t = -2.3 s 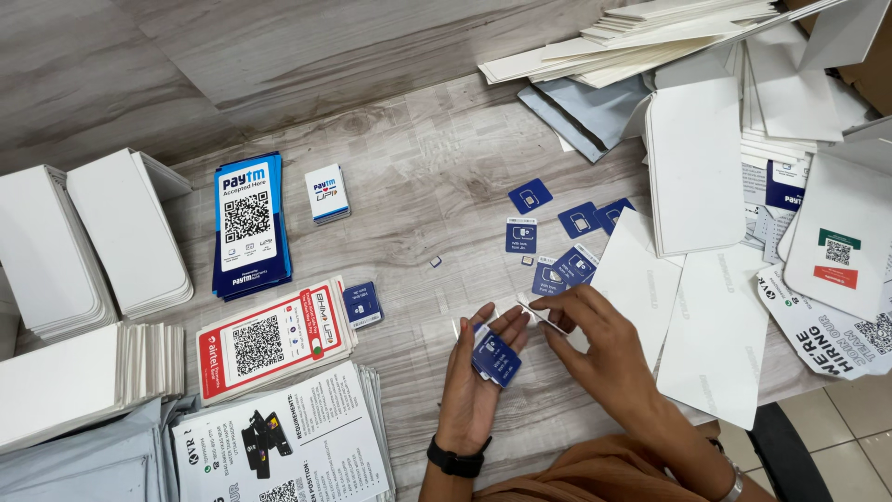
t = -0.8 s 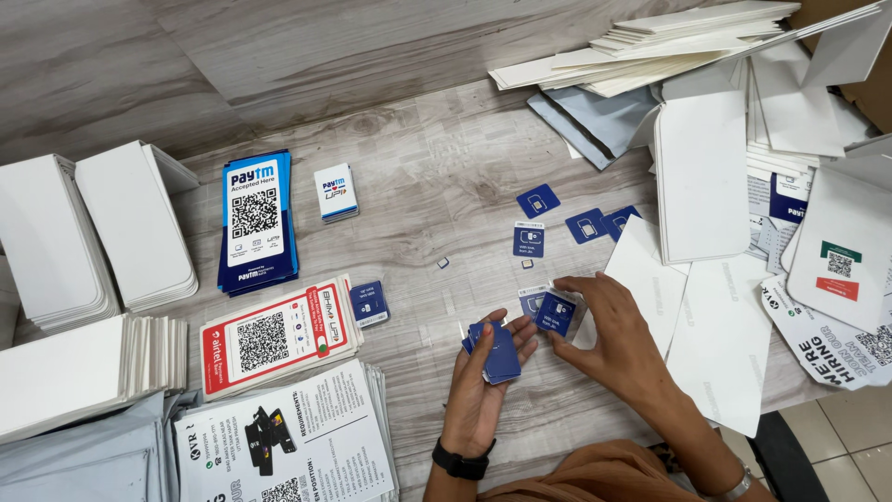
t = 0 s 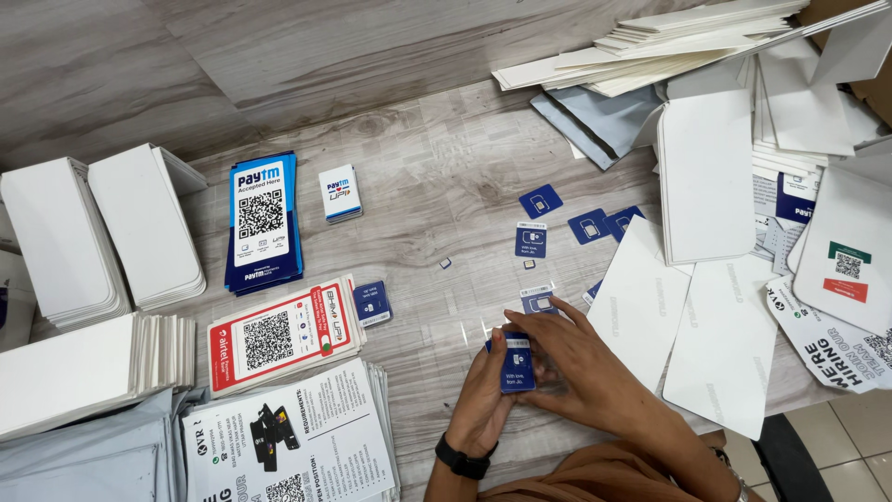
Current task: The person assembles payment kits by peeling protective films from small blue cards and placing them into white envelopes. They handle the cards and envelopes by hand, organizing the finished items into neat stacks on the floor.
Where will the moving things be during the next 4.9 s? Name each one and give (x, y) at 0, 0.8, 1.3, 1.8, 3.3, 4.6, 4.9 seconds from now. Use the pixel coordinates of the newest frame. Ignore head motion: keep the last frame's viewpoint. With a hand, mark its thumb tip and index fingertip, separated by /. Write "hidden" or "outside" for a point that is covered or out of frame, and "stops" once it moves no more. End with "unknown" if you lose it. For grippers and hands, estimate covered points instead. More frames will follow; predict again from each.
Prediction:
stack of blue SIM cards: (513, 364) (545, 327) (530, 326) (422, 296) (381, 308) stops
blue SIM card: (516, 364) (546, 326) (531, 324) (422, 295) (381, 308) stops
blue SIM card: (538, 301) (538, 301) (538, 301) (538, 301) (538, 301) (534, 326) (522, 327)
left hand: (495, 328)/(534, 341) (571, 342)/(506, 293) (562, 339)/(536, 316) (447, 315)/(414, 315) (371, 338)/(373, 287) (543, 347)/(523, 302) (539, 350)/(514, 306)
right hand: (519, 402)/(510, 318) (568, 355)/(551, 290) (541, 366)/(535, 292) (518, 383)/(520, 294) (519, 368)/(513, 295) (549, 355)/(534, 280) (540, 359)/(521, 290)

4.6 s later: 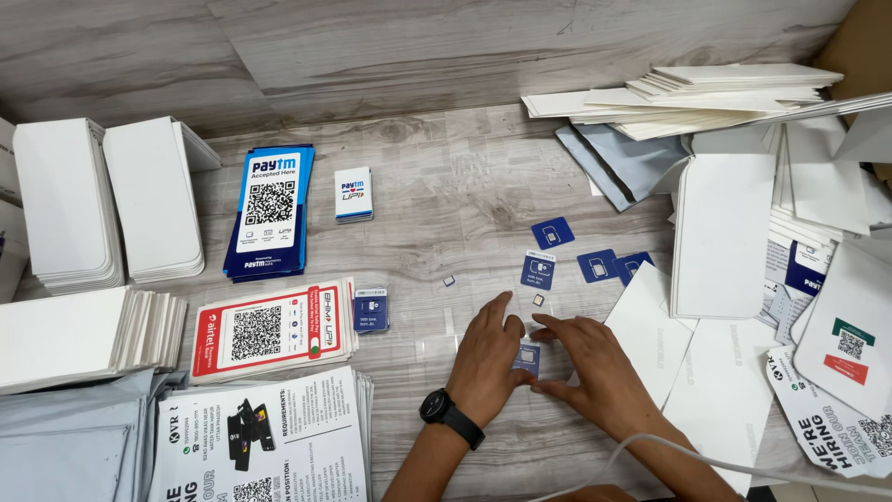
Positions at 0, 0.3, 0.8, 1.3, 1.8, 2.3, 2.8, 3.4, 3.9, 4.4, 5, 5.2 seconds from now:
blue SIM card: (525, 358) (515, 357) (467, 319) (482, 319) (498, 326) (494, 325) (506, 328) stops
tiny SIM chip: (538, 300) (538, 300) (538, 300) (523, 304) (508, 310) hidden hidden hidden hidden hidden hidden hidden
left hand: (531, 380)/(517, 331) (526, 382)/(508, 334) (479, 313)/(463, 300) (472, 313)/(477, 299) (490, 318)/(492, 302) (493, 319)/(492, 299) (506, 325)/(504, 306) (511, 329)/(503, 314) stops
right hand: (536, 389)/(532, 311) (526, 392)/(518, 319) (541, 291)/(538, 277) (534, 308)/(536, 298) (516, 313)/(507, 298) (497, 328)/(493, 301) (512, 321)/(513, 301) (521, 331)/(518, 314) stops

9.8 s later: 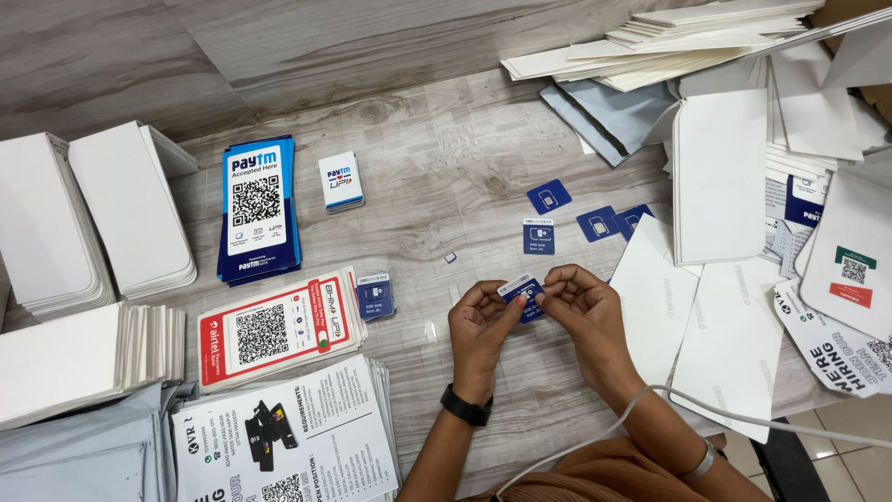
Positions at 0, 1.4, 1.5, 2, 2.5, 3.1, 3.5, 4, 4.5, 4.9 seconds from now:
left hand: (524, 299)/(517, 287) (527, 306)/(517, 289) (525, 306)/(515, 289) (526, 307)/(514, 291) (542, 312)/(530, 290) (528, 308)/(518, 292) stops
right hand: (538, 299)/(544, 283) (540, 306)/(554, 297) (538, 307)/(552, 299) (536, 304)/(547, 293) (546, 300)/(571, 297) (537, 306)/(554, 300) (537, 309)/(553, 301) (536, 306)/(549, 300) (544, 305)/(566, 303) (544, 302)/(564, 300)

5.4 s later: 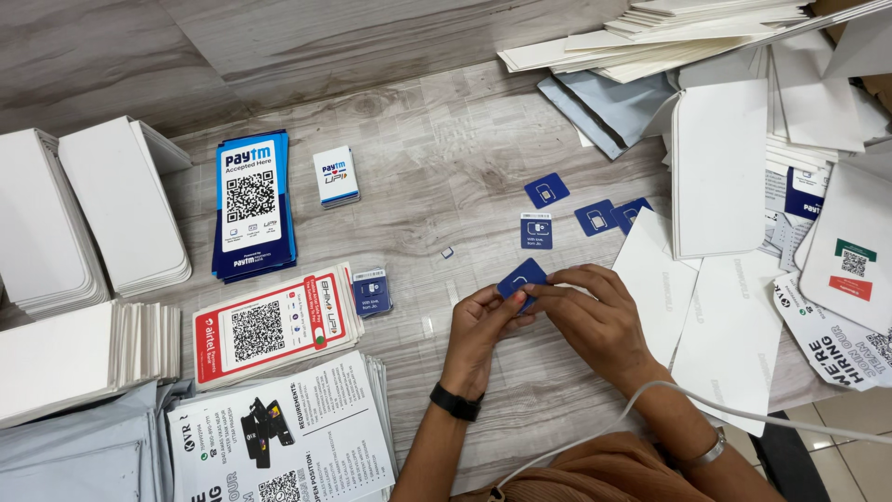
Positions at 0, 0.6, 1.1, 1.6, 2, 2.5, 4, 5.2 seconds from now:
blue SIM card: (524, 283) (487, 265) (494, 266) (492, 268) (519, 278) (531, 286) stops
tiny SIM chip: hidden (518, 325) (517, 322) (522, 313) (523, 305) (539, 292) hidden hidden
left hand: (520, 292)/(527, 290) (475, 272)/(489, 280) (482, 276)/(495, 277) (486, 278)/(493, 275) (510, 287)/(516, 285) (524, 295)/(529, 290) (529, 300)/(526, 284) (531, 298)/(531, 297)
right hand: (544, 304)/(537, 300) (519, 332)/(522, 313) (515, 329)/(521, 319) (527, 321)/(523, 307) (534, 309)/(531, 301) (551, 298)/(548, 282) (542, 303)/(548, 261) (547, 298)/(547, 280)

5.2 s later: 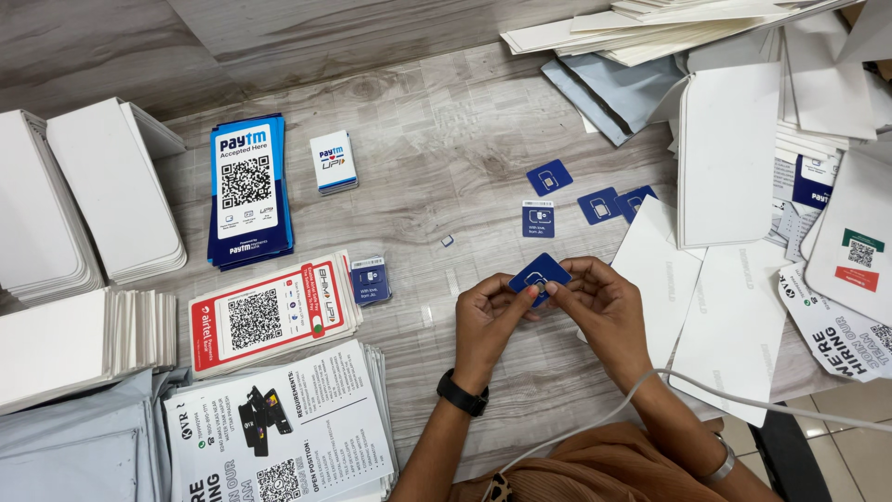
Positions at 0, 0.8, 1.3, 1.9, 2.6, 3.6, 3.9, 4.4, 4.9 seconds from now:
left hand: (535, 288)/(535, 287) (531, 289)/(533, 287) (533, 291)/(533, 288) (535, 293)/(535, 288) (545, 299)/(543, 291) (521, 281)/(527, 266) (532, 292)/(532, 277) (536, 294)/(536, 287) (535, 294)/(533, 291)
right hand: (552, 289)/(552, 271) (551, 287)/(547, 275) (551, 290)/(552, 291) (552, 292)/(550, 290) (557, 297)/(569, 302) (549, 293)/(551, 282) (559, 289)/(559, 273) (550, 293)/(548, 286) (547, 295)/(544, 289)

